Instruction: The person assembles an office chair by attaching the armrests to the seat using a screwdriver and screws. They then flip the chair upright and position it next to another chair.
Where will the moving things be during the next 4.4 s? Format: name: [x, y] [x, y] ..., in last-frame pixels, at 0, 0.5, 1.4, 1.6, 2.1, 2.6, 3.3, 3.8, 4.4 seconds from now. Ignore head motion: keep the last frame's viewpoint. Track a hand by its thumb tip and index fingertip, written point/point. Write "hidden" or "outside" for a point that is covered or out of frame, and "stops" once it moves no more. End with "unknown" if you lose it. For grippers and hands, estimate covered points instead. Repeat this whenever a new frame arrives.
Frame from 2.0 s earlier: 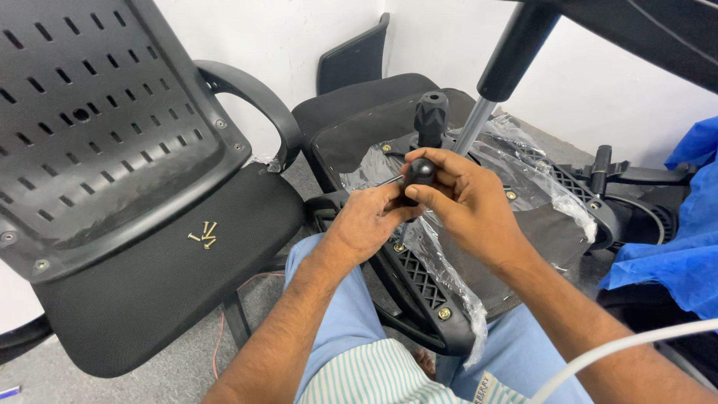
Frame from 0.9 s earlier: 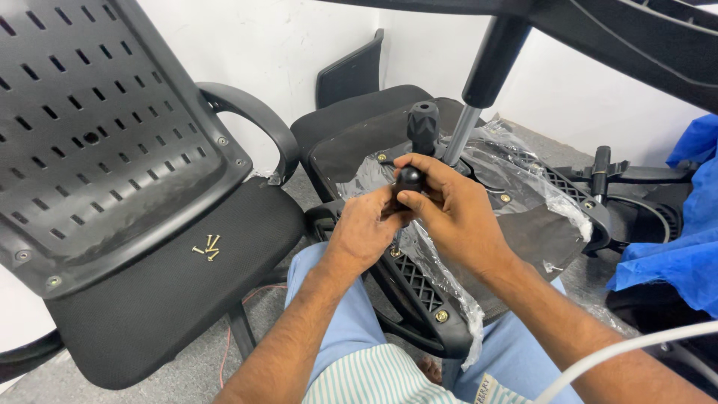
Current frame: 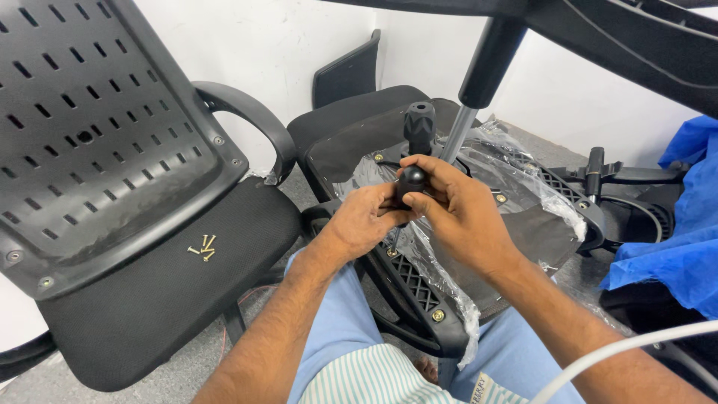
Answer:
black-handled screwdriver: [409, 185] [410, 185] [411, 185] [411, 184] [409, 185] [417, 183] [363, 235] [357, 257] [321, 231]
office chair seat with base and armrests: [467, 209] [467, 209] [467, 209] [467, 209] [467, 209] [467, 209] [460, 207] [448, 204] [435, 200]
left hand: [414, 215]/[414, 204] [414, 215]/[405, 196] [412, 214]/[409, 206] [420, 209]/[414, 195] [420, 209]/[419, 199] [422, 212]/[423, 196] [388, 238]/[363, 242] [390, 256]/[374, 276] [349, 231]/[334, 244]
right hand: [409, 199]/[405, 164] [410, 197]/[409, 163] [416, 197]/[402, 155] [415, 194]/[402, 163] [410, 196]/[406, 163] [415, 195]/[412, 158] [553, 212]/[582, 188] [559, 210]/[587, 209] [553, 232]/[580, 244]

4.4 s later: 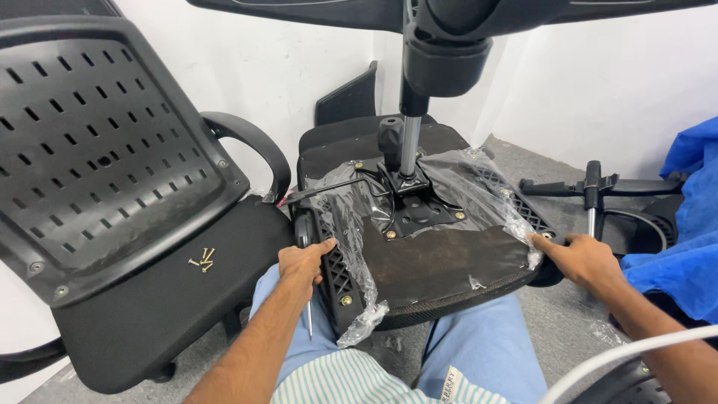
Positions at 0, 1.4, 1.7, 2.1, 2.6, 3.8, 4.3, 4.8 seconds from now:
black-handled screwdriver: [306, 241] [382, 262] [412, 270] [424, 259] [434, 244] [346, 229] [336, 224] [398, 240]
office chair seat with base and armrests: [415, 211] [430, 208] [430, 209] [435, 200] [445, 189] [408, 217] [410, 220] [416, 220]
left hand: [332, 241]/[318, 254] [394, 264]/[381, 264] [424, 279]/[407, 254] [435, 270]/[415, 235] [447, 253]/[433, 226] [365, 236]/[360, 245] [350, 220]/[343, 230] [397, 235]/[395, 230]
right hand: [533, 241]/[565, 252] [500, 308]/[520, 315] [510, 301]/[523, 312] [519, 284]/[531, 300] [524, 268]/[534, 280] [406, 339]/[411, 347] [402, 351]/[415, 347] [402, 255]/[418, 257]

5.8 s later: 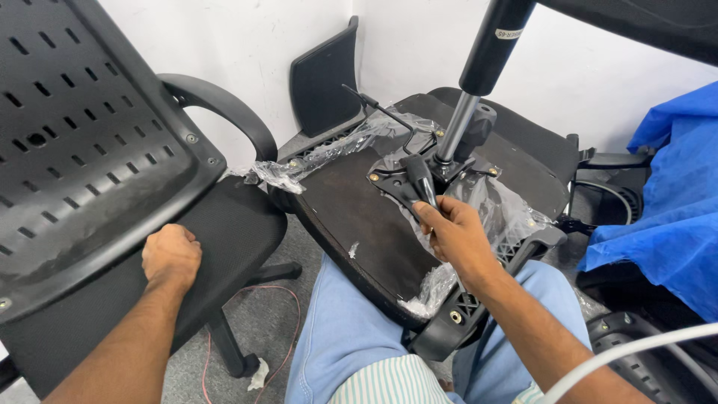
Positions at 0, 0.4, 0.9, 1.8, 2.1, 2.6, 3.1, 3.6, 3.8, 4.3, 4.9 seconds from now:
black-handled screwdriver: [425, 193] [471, 187] [541, 212] [576, 234] [568, 240] [592, 220] [578, 234] [576, 246] [563, 252] [547, 257] [523, 245]
brass screw: [269, 257] [344, 266] [458, 280] [472, 317] [470, 318] [470, 311] [470, 311] [470, 311] [470, 310] stops
left hand: [196, 243]/[192, 240] [244, 203]/[242, 197] [455, 286]/[459, 273] [468, 315]/[471, 305] [460, 322]/[468, 311] [466, 343]/[452, 281] [467, 336]/[444, 291] [471, 323]/[452, 296] [470, 313]/[459, 300] [468, 312]/[459, 301] [465, 307]/[459, 293]
right hand: [419, 204]/[421, 220] [468, 198]/[469, 173] [532, 230]/[535, 191] [562, 257]/[563, 214] [555, 264]/[553, 221] [569, 247]/[645, 175] [550, 253]/[616, 189] [543, 268]/[618, 211] [535, 273]/[601, 218] [514, 273]/[586, 223] [505, 270]/[564, 219]

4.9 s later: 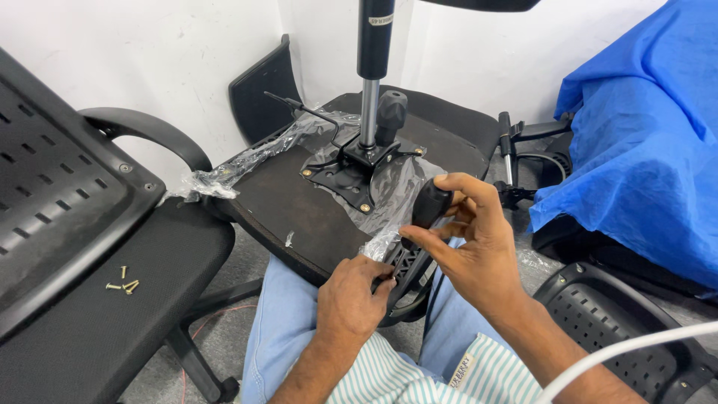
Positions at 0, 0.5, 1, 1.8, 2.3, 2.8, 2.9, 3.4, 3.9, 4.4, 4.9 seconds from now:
black-handled screwdriver: [426, 213] [422, 205] [416, 202] [423, 205] [423, 208] [429, 208] [427, 208] [429, 207] [416, 204] [421, 205] [420, 209]
left hand: [394, 282]/[389, 271] [389, 278]/[388, 268] [421, 231]/[415, 210] [423, 240]/[420, 226] [429, 242]/[423, 237] [429, 247]/[417, 227] [423, 245]/[417, 227] [426, 244]/[419, 223] [425, 240]/[415, 217] [428, 239]/[423, 221] [421, 240]/[415, 226]
right hand: [407, 237]/[442, 180] [412, 228]/[440, 176] [424, 224]/[436, 178] [419, 224]/[420, 170] [428, 224]/[420, 171] [410, 219]/[434, 177] [431, 221]/[423, 174] [416, 218]/[438, 176] [417, 216]/[424, 174] [417, 216]/[420, 180] [429, 222]/[419, 178]

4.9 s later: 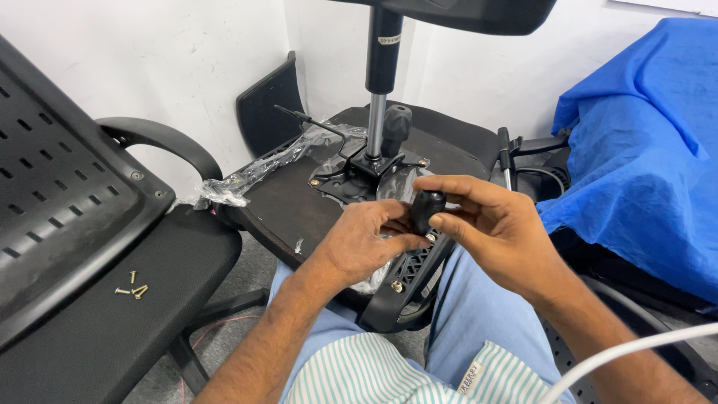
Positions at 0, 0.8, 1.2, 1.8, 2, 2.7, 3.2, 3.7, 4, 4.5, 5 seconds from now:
black-handled screwdriver: [424, 213] [428, 209] [434, 212] [438, 208] [436, 209] [436, 209] [435, 213] [436, 211] [451, 217] [438, 213] [441, 217]
left hand: [425, 243]/[419, 230] [430, 241]/[426, 222] [435, 241]/[431, 224] [433, 243]/[427, 229] [431, 241]/[431, 226] [440, 250]/[429, 228] [438, 248]/[426, 246] [432, 249]/[424, 239] [435, 256]/[431, 237] [425, 248]/[426, 236] [441, 251]/[426, 247]
right hand: [432, 224]/[422, 184] [437, 219]/[430, 178] [431, 226]/[427, 182] [443, 218]/[440, 179] [437, 218]/[439, 179] [428, 222]/[440, 183] [436, 231]/[427, 184] [438, 234]/[437, 187] [429, 223]/[462, 190] [444, 229]/[429, 181] [430, 227]/[438, 191]

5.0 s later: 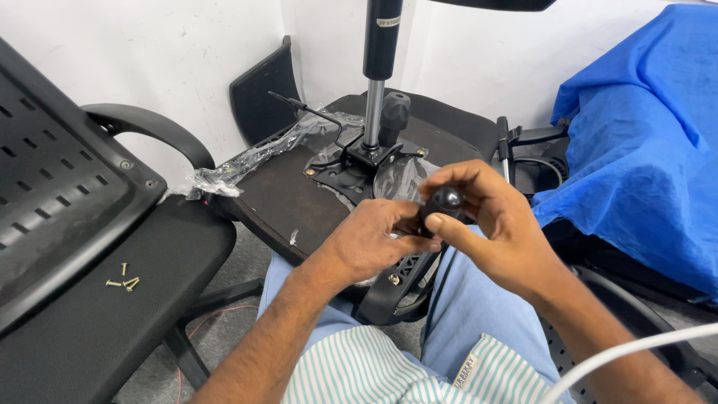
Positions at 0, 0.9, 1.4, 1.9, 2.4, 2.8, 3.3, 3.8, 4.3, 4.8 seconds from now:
black-handled screwdriver: [440, 211] [431, 204] [427, 204] [430, 204] [428, 210] [439, 213] [433, 209] stops
left hand: [439, 246]/[423, 242] [426, 243]/[423, 222] [426, 241]/[424, 229] [429, 243]/[420, 231] [423, 248]/[419, 234] [425, 251]/[423, 233] [423, 248]/[423, 230] [426, 243]/[425, 228] [433, 241]/[430, 233] [428, 242]/[421, 229]

